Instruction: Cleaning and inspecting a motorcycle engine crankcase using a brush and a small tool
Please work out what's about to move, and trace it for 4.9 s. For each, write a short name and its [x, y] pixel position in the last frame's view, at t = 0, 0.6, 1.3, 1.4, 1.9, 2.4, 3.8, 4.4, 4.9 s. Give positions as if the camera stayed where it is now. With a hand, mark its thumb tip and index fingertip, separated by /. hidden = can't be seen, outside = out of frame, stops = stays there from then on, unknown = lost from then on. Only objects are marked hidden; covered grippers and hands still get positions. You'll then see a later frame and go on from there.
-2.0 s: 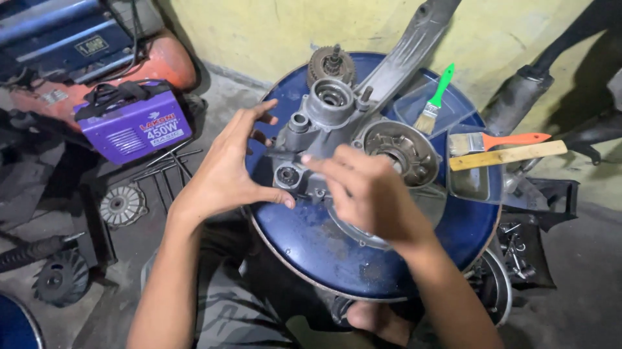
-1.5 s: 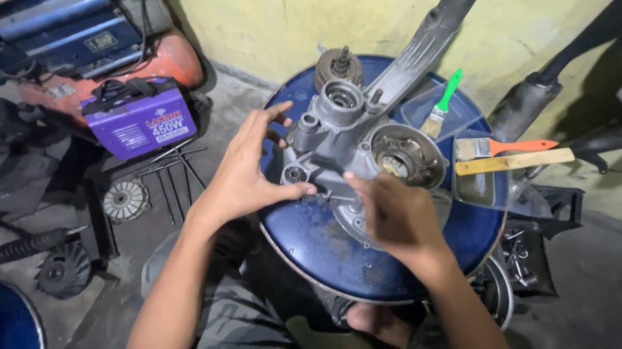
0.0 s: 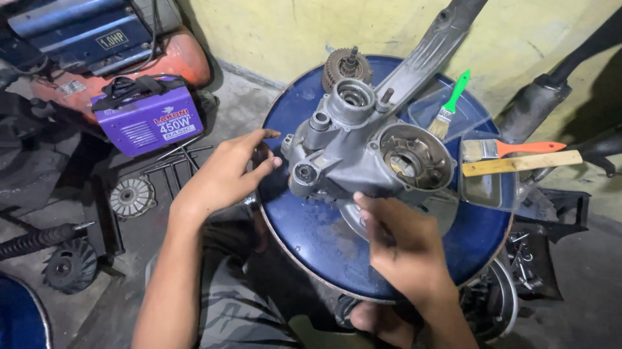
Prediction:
small black scrubbing brush: [350, 195] [349, 204] [349, 197] [338, 186] [323, 219] [332, 215] [360, 220] [327, 213] [331, 190]
left hand: [278, 160]/[280, 139] [275, 167]/[275, 143] [278, 168]/[279, 143] [280, 169]/[281, 144] [277, 171]/[278, 144] [282, 173]/[283, 145] [278, 179]/[279, 146] [280, 183]/[281, 148] [282, 183]/[285, 147]
right hand: [368, 213]/[356, 202] [368, 222]/[356, 209] [368, 218]/[356, 205] [361, 209]/[349, 193] [342, 232]/[326, 225] [339, 231]/[321, 221] [349, 221]/[342, 215] [328, 231]/[330, 219] [337, 212]/[338, 197]

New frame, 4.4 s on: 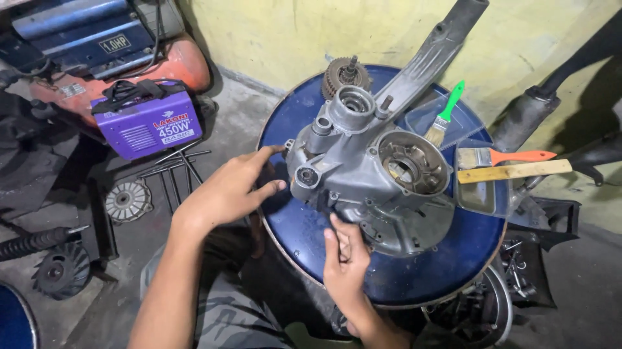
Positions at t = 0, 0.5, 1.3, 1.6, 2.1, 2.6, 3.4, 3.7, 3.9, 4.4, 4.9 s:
small black scrubbing brush: [328, 215] [332, 193] [327, 213] [353, 234] [372, 234] [351, 228] [533, 188] [509, 199] [491, 200] [502, 193] [411, 215]
left hand: [283, 185]/[284, 150] [285, 185]/[288, 150] [284, 187]/[286, 151] [284, 186]/[284, 151] [272, 181]/[276, 152] [313, 179]/[315, 163] [323, 175]/[318, 171] [315, 169]/[313, 176] [314, 173]/[315, 175] [311, 171]/[313, 174] [309, 176]/[312, 174]
right hand: [328, 234]/[331, 221] [338, 215]/[339, 200] [326, 238]/[328, 219] [356, 251]/[355, 231] [379, 246]/[371, 233] [355, 243]/[350, 232] [557, 204]/[534, 184] [528, 208]/[499, 198] [513, 207]/[488, 198] [529, 207]/[501, 190] [401, 210]/[397, 206]

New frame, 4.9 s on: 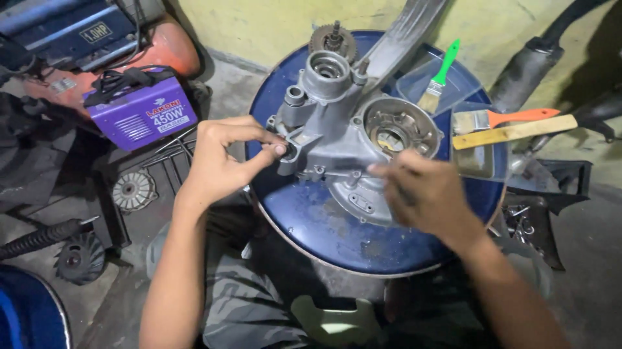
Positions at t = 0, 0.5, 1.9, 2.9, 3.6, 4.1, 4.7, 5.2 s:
small black scrubbing brush: [393, 182] [337, 174] [339, 171] [332, 170] [334, 171] [334, 168] [346, 167] [331, 169]
right hand: [383, 178]/[378, 174] [376, 189]/[345, 184] [371, 190]/[344, 174] [368, 184]/[349, 175] [376, 187]/[348, 169] [364, 173]/[339, 169] [373, 175]/[361, 176] [366, 188]/[341, 172]

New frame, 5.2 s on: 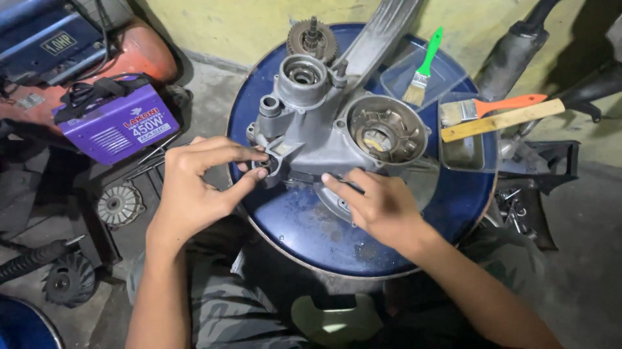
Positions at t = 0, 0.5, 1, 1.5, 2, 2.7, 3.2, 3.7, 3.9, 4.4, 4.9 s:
small black scrubbing brush: [316, 178] [331, 176] [386, 161] [347, 183] [371, 178] [347, 185] [348, 183] [327, 184] [331, 179] [332, 183] [328, 183]
left hand: [260, 171]/[267, 160] [259, 173]/[265, 160] [263, 176]/[261, 165] [264, 177]/[263, 165] [263, 176]/[261, 168] stops
right hand: [354, 195]/[327, 181] [366, 191]/[344, 178] [403, 177]/[393, 165] [376, 200]/[357, 186] [392, 189]/[381, 177] [371, 190]/[349, 183] [361, 192]/[337, 189] [351, 177]/[345, 192] [355, 178]/[339, 185] [345, 186]/[362, 200] [338, 186]/[346, 184]

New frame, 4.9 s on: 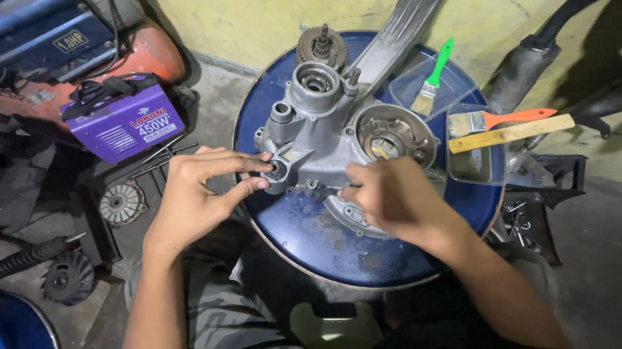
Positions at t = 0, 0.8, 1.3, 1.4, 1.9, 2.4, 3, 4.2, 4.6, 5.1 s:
small black scrubbing brush: [336, 190] [330, 191] [341, 190] [340, 188] [334, 192] [340, 189] [344, 187] [336, 187] [336, 187] [503, 145]
left hand: [269, 180]/[268, 175] [268, 182]/[268, 175] [269, 181]/[268, 174] [268, 181]/[269, 174] [268, 181]/[269, 173] [267, 183]/[270, 174] [270, 189]/[271, 173] [292, 176]/[270, 174] [291, 176]/[269, 171] [289, 180]/[270, 171]
right hand: [347, 194]/[355, 192] [358, 194]/[357, 202] [354, 194]/[361, 198] [360, 189]/[357, 195] [360, 200]/[343, 196] [365, 194]/[356, 197] [364, 188]/[355, 191] [357, 195]/[350, 194] [365, 198]/[347, 194] [489, 132]/[483, 122]

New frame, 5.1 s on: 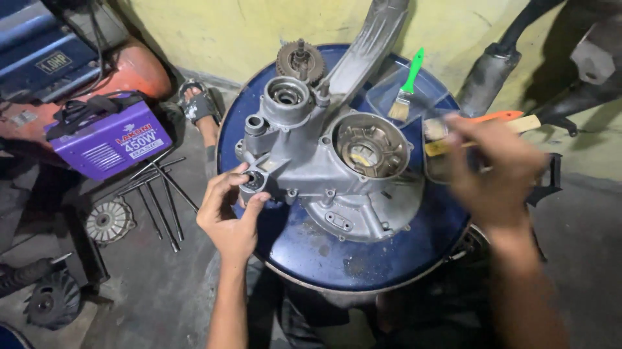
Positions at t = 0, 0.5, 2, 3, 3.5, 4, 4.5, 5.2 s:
small black scrubbing brush: [463, 143] [472, 166] [349, 190] [344, 185] [360, 174] [466, 140] [470, 158] [355, 191]
left hand: [266, 186]/[247, 179] [263, 187]/[247, 181] [259, 165]/[247, 180] [262, 168]/[248, 179] [261, 169]/[248, 179] [255, 173]/[244, 181] [261, 174]/[245, 184] [262, 168]/[247, 181]
right hand: [450, 132]/[444, 122] [482, 177]/[479, 167] [372, 198]/[360, 200] [371, 197]/[352, 193] [388, 188]/[370, 187] [478, 150]/[471, 137] [475, 162]/[474, 156] [381, 202]/[364, 197]

